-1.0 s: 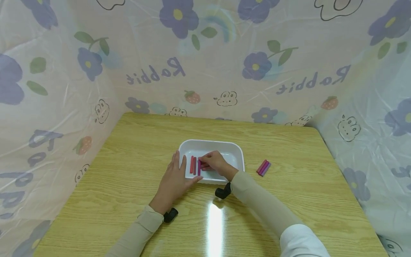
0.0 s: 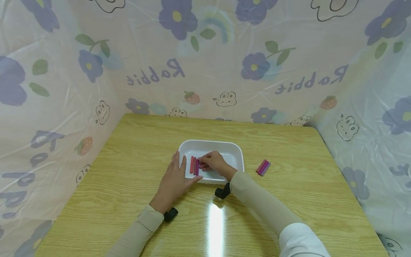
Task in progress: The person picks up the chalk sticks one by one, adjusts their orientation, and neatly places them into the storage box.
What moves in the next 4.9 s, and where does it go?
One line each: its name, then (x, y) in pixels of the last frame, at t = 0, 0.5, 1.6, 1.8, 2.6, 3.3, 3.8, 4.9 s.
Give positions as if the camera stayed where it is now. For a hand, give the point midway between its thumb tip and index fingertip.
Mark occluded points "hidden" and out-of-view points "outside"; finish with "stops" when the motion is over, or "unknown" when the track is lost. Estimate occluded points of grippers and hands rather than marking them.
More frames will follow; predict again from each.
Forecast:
right hand: (200, 161) (200, 161) (202, 157) (203, 155) (232, 149) (252, 153) (255, 156) (260, 167)

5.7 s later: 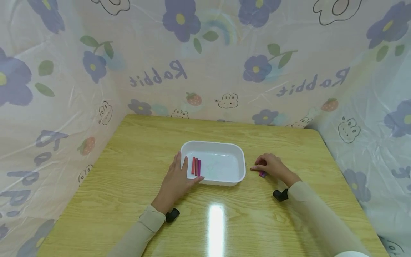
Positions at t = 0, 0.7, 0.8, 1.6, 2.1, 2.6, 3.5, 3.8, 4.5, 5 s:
pink chalk stick: (259, 168) (257, 166) (257, 166) (255, 162) (257, 157) (259, 159) (252, 155) (248, 156) (239, 158) (230, 159)
right hand: (258, 167) (256, 169) (255, 169) (253, 165) (256, 160) (259, 157) (254, 152) (249, 152) (240, 153) (231, 154)

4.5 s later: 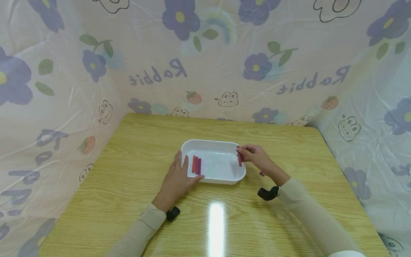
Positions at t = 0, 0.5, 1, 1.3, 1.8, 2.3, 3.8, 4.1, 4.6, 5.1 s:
pink chalk stick: (239, 156) (231, 157) (225, 158) (220, 159) (215, 161) (210, 164) (202, 166) stops
right hand: (240, 152) (231, 153) (225, 153) (220, 154) (215, 157) (210, 160) (202, 162) (202, 163) (203, 162) (205, 161)

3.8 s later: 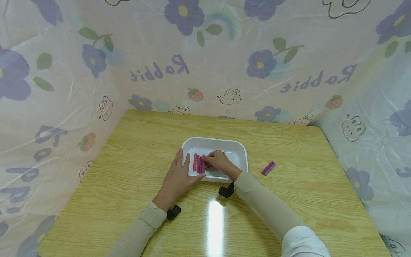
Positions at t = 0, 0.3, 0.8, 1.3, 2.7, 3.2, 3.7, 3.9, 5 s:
right hand: (203, 161) (203, 161) (205, 160) (206, 159) (212, 153) (237, 150) (257, 150) (262, 151) (272, 164)

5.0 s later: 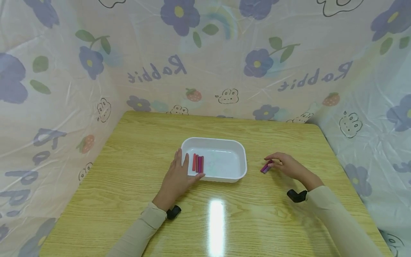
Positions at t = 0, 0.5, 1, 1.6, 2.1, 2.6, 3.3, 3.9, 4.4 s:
magenta chalk stick: (266, 166) (266, 166) (267, 167) (267, 167) (268, 167) (268, 165) (268, 160) (266, 157) (263, 157)
right hand: (270, 162) (267, 167) (267, 169) (267, 171) (267, 170) (268, 168) (267, 162) (265, 157) (262, 155)

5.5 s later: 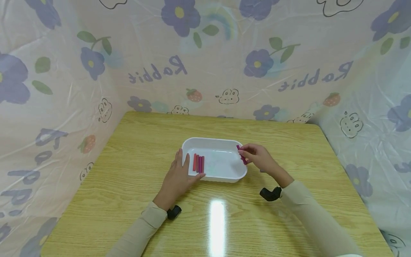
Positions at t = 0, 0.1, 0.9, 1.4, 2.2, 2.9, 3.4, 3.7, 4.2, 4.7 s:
magenta chalk stick: (241, 155) (240, 155) (230, 155) (227, 155) (220, 157) (217, 160) (215, 161) (214, 163) (213, 163) (208, 163)
right hand: (241, 153) (240, 153) (229, 153) (226, 152) (219, 155) (216, 159) (215, 160) (215, 161) (213, 162) (208, 162)

